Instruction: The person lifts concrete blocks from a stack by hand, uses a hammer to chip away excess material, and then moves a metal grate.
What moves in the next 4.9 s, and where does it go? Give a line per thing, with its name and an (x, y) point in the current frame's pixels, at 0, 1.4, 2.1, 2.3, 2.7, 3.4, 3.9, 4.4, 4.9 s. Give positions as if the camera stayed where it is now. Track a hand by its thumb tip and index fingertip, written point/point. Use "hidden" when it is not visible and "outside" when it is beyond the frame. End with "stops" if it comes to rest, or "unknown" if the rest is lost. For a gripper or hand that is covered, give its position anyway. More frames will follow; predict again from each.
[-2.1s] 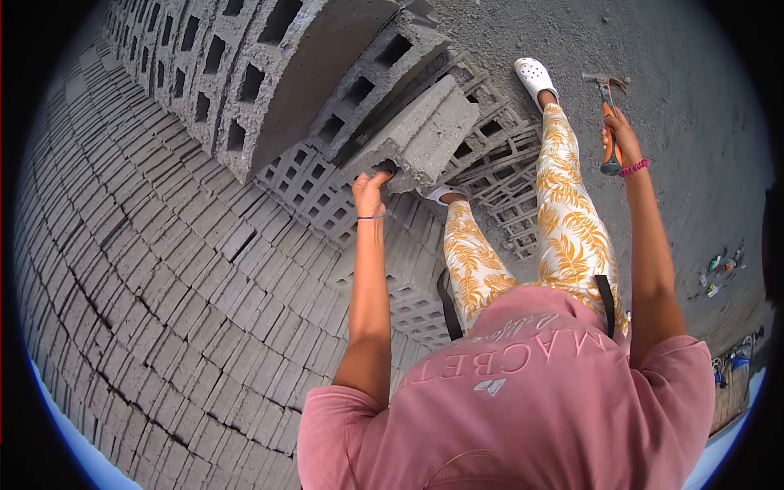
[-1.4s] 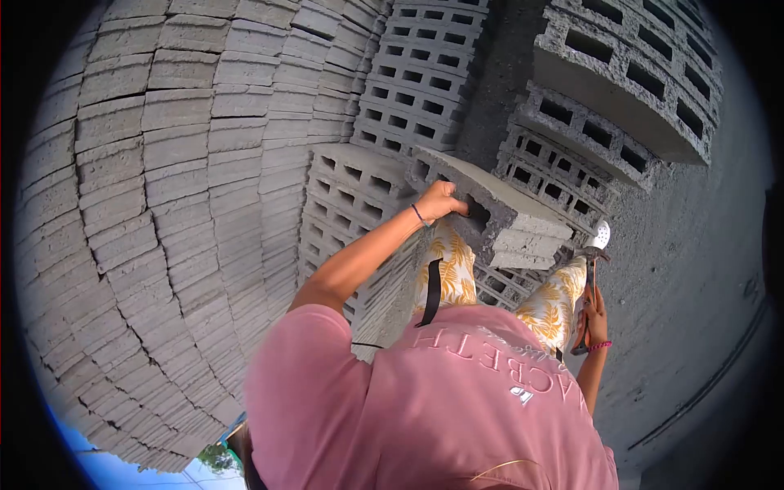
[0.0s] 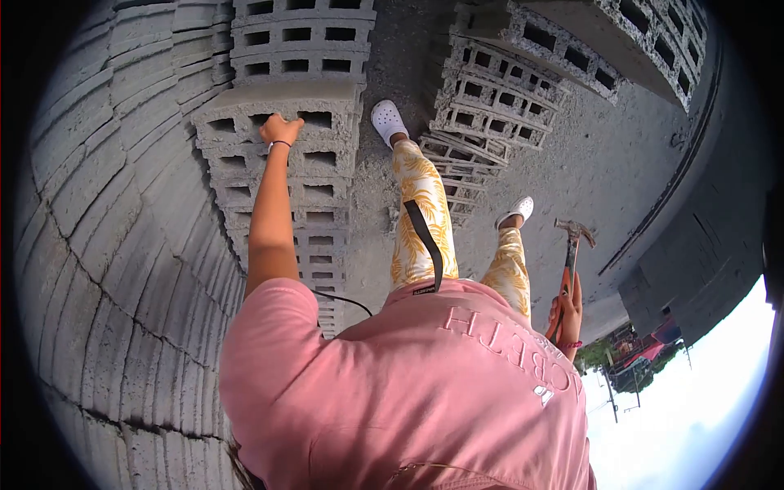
orange-handled claw hammer: (570, 267) (536, 244) (577, 216) (573, 241) (580, 263) (538, 256) (581, 251) (605, 248) (588, 240)
left hand: (301, 122)/(285, 124) (297, 161)/(288, 166) (404, 274)/(403, 272) (317, 274)/(314, 264) (295, 287)/(295, 281) (284, 287)/(285, 280) (357, 265)/(355, 271) (564, 220)/(557, 212) (488, 141)/(480, 136)
right hand: (566, 292)/(575, 274) (535, 258)/(536, 238) (577, 223)/(575, 205) (573, 243)/(571, 234) (574, 269)/(576, 260) (533, 264)/(535, 253) (556, 239)/(556, 235) (595, 245)/(593, 246) (579, 243)/(579, 242)

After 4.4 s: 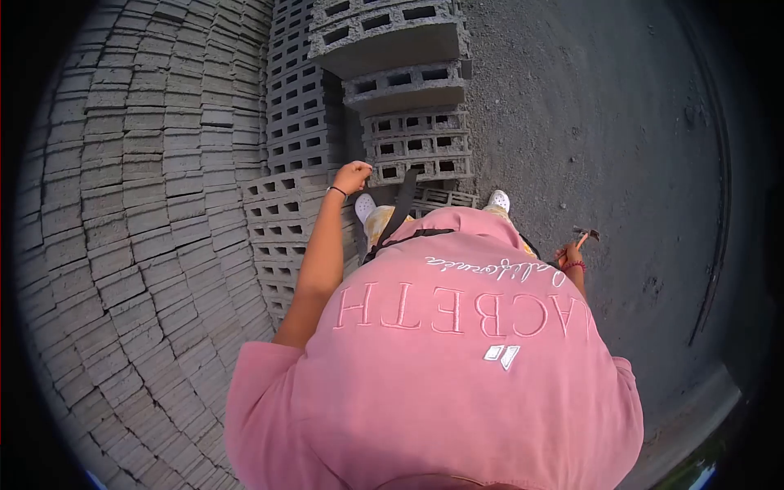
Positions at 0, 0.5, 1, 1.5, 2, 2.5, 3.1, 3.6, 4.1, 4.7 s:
orange-handled claw hammer: (582, 241) (512, 224) (523, 205) (509, 221) (497, 243) (508, 221) (494, 232) (506, 219) (456, 149) (394, 91)
left hand: (370, 173)/(371, 173) (321, 154)/(323, 155) (348, 140)/(351, 142) (367, 116)/(369, 119) (370, 120)/(372, 121) (373, 119)/(373, 121) (370, 123)/(371, 126) (369, 129)/(370, 132) (362, 165)/(365, 166) (373, 148)/(372, 146)
right hand: (565, 243)/(563, 246) (496, 227)/(497, 227) (518, 215)/(521, 212) (496, 234)/(503, 234) (479, 253)/(477, 256) (493, 234)/(497, 235) (480, 246)/(480, 247) (491, 232)/(502, 229) (470, 158)/(468, 138) (428, 82)/(420, 71)

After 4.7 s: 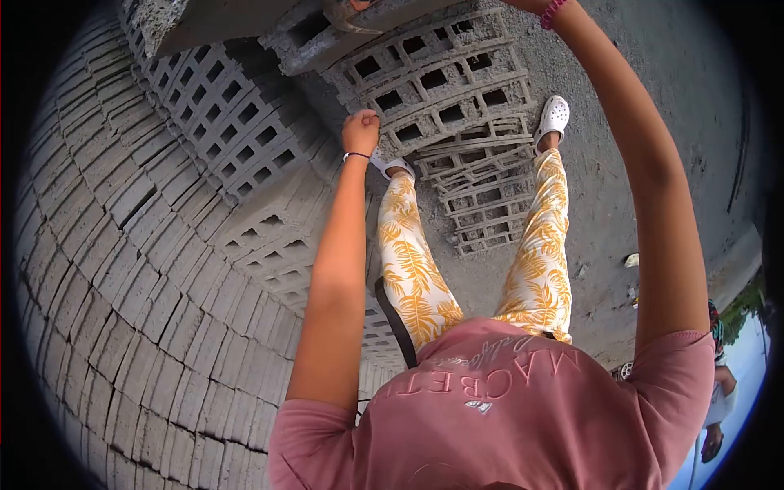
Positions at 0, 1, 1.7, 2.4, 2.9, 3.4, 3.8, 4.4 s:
orange-handled claw hammer: (374, 7) hidden hidden hidden (343, 8) (343, 8) hidden hidden
bunch of cement-coated metal grates: (446, 115) (453, 108) (455, 109) (462, 124) (474, 189) (480, 199) (483, 178) (484, 171)
left hand: (372, 117)/(367, 112) (370, 94)/(354, 92) (385, 119)/(371, 122) (401, 138)/(386, 141) (406, 168)/(395, 165) (429, 221)/(420, 216) (440, 196)/(434, 197) (442, 190)/(432, 193)
right hand: outside (514, 56)/(522, 50) (527, 97)/(535, 90) (524, 112)/(537, 106) (543, 212)/(548, 197) (538, 196)/(543, 185) (531, 170)/(536, 161) (525, 158)/(533, 152)

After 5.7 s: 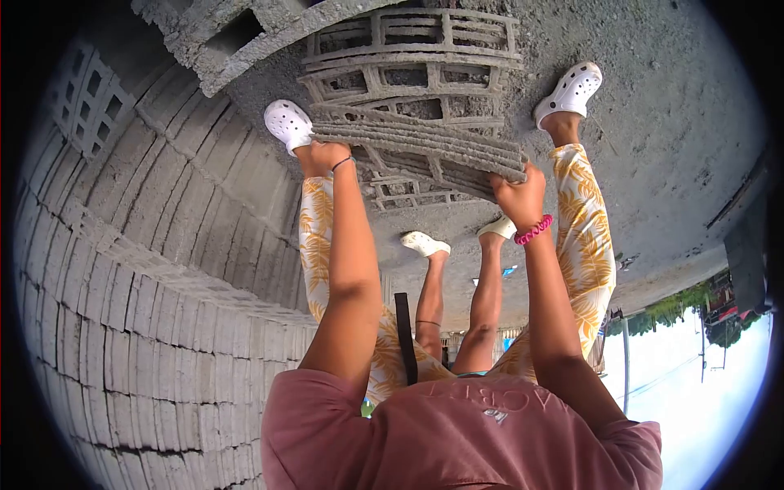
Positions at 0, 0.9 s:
bunch of cement-coated metal grates: (419, 147) (420, 41)
left hand: (322, 128)/(322, 123) (321, 49)/(293, 49)
right hand: (495, 175)/(500, 160) (512, 37)/(517, 39)

